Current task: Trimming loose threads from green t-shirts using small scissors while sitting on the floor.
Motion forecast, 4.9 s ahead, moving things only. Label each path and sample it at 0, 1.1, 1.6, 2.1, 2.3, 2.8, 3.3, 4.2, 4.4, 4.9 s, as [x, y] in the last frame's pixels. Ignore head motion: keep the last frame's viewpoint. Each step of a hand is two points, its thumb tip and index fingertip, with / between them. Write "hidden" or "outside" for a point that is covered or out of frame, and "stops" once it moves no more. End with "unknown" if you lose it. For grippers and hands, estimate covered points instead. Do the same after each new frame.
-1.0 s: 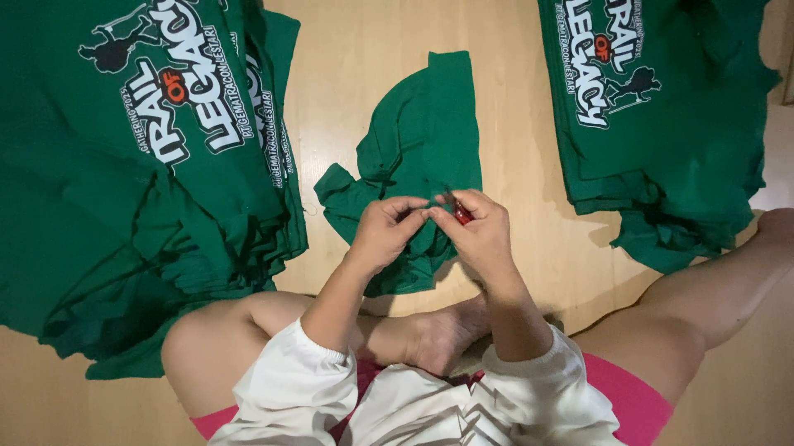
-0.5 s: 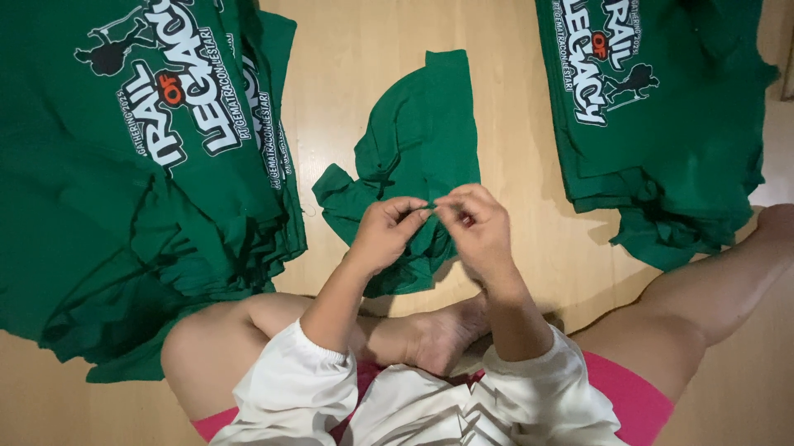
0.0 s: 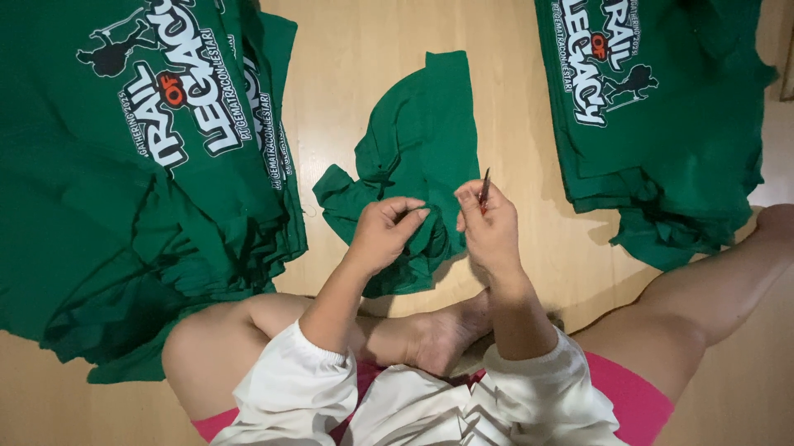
green t-shirt: [413, 171] [413, 171] [414, 171] [412, 171] [413, 171] [413, 172] [411, 170] [413, 189] [413, 193] [411, 180]
small red-handled thread scissors: [484, 196] [457, 199] [442, 219] [458, 205] [444, 215] [465, 209] [455, 211] [504, 165] [517, 162] [508, 176]
left hand: [423, 213]/[427, 208] [419, 208]/[420, 205] [421, 210]/[421, 207] [420, 209]/[422, 203] [426, 212]/[426, 206] [423, 212]/[425, 204] [418, 209]/[424, 183] [370, 195]/[377, 181] [365, 198]/[371, 189] [453, 223]/[463, 220]
right hand: [462, 189]/[457, 196] [445, 199]/[445, 190] [438, 221]/[440, 225] [456, 207]/[446, 210] [421, 217]/[424, 210] [436, 198]/[434, 202] [427, 210]/[434, 208] [487, 183]/[487, 176] [498, 185]/[499, 177] [485, 198]/[485, 189]

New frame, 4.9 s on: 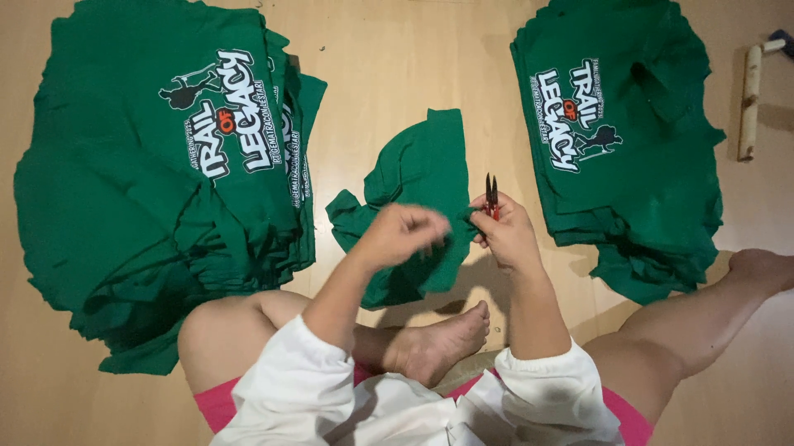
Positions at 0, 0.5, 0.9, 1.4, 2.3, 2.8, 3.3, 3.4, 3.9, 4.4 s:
green t-shirt: [409, 198] [413, 206] [412, 209] [437, 236] [437, 210] [465, 190] [452, 218] [458, 207] [484, 205] [438, 213]
small red-handled thread scissors: [493, 202] [521, 212] [509, 210] stops
left hand: [441, 230]/[450, 230] [467, 236]/[463, 237] [479, 246]/[472, 251] [395, 228]/[378, 219] [437, 234]/[432, 250] [468, 200]/[458, 189] [520, 256]/[546, 241] [516, 273]/[551, 262] [433, 270]/[420, 277] [380, 256]/[371, 261]
right hand: [471, 216]/[471, 209] [503, 227]/[506, 207] [480, 235]/[483, 232] [586, 248]/[578, 259] [485, 175]/[479, 177] [511, 157]/[499, 158] [468, 221]/[464, 212] [466, 221]/[463, 213] [477, 214]/[480, 215] [489, 200]/[498, 199]

